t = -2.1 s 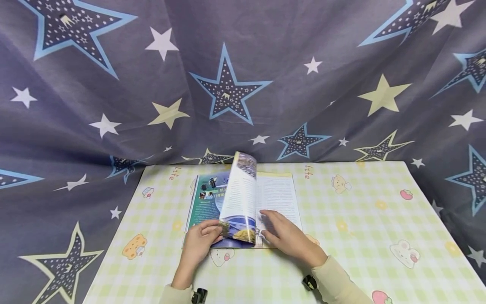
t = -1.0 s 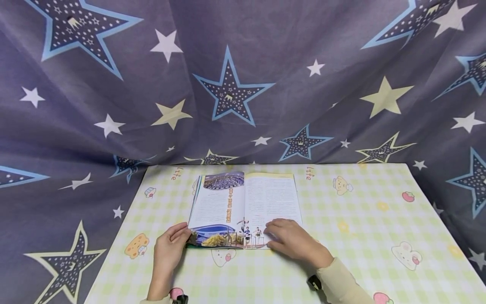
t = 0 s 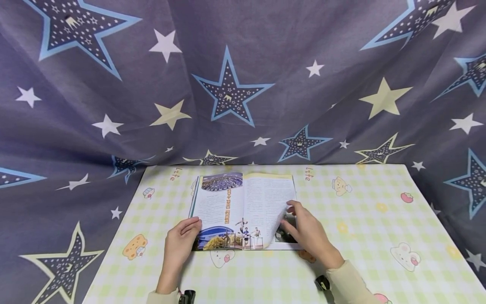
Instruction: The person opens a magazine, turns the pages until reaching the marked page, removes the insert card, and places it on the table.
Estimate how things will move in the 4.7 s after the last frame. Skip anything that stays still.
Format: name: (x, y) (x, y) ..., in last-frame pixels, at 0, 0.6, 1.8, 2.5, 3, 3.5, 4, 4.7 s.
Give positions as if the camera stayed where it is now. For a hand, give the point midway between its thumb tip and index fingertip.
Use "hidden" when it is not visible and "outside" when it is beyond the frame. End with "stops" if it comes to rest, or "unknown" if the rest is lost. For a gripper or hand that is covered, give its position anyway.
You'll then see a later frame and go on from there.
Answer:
left hand: (195, 219) (228, 217) (189, 226) (185, 225) (184, 225) (186, 224) (196, 222) (236, 219)
right hand: (278, 211) (255, 222) (254, 234) (255, 236) (248, 238) (259, 236) (281, 209) (255, 217)

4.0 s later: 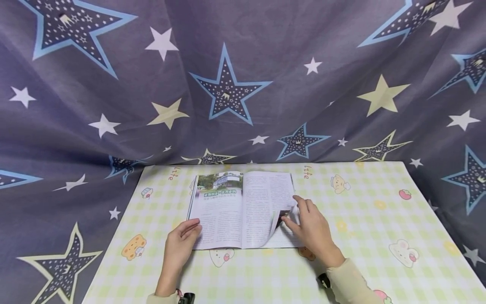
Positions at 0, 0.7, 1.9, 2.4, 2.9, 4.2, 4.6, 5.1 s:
left hand: (195, 222) (235, 218) (182, 229) (182, 224) (204, 219) (223, 218) (195, 224) (185, 226)
right hand: (280, 207) (254, 216) (251, 237) (261, 236) (280, 215) (255, 221) (252, 234) (254, 236)

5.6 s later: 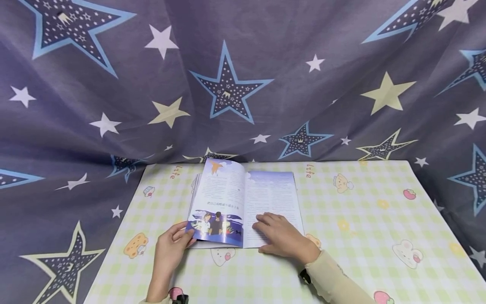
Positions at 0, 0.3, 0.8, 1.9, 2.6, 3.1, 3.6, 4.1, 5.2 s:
left hand: (187, 225) (186, 224) (183, 223) (231, 214) (237, 216) (215, 221) (200, 225) (187, 227) (184, 227)
right hand: (250, 237) (254, 237) (269, 231) (266, 211) (258, 213) (268, 203) (270, 203) (271, 203) (265, 193)

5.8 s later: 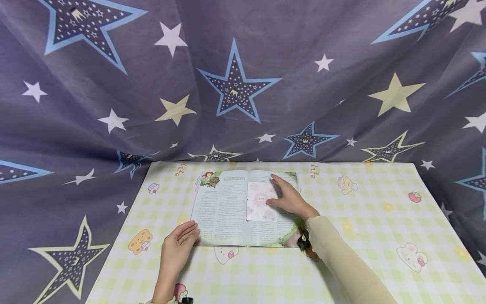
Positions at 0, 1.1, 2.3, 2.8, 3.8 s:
white and pink insert card: (261, 201) (262, 203) (280, 207) (305, 206) (345, 212)
right hand: (262, 187) (265, 185) (285, 185) (308, 183) (344, 189)

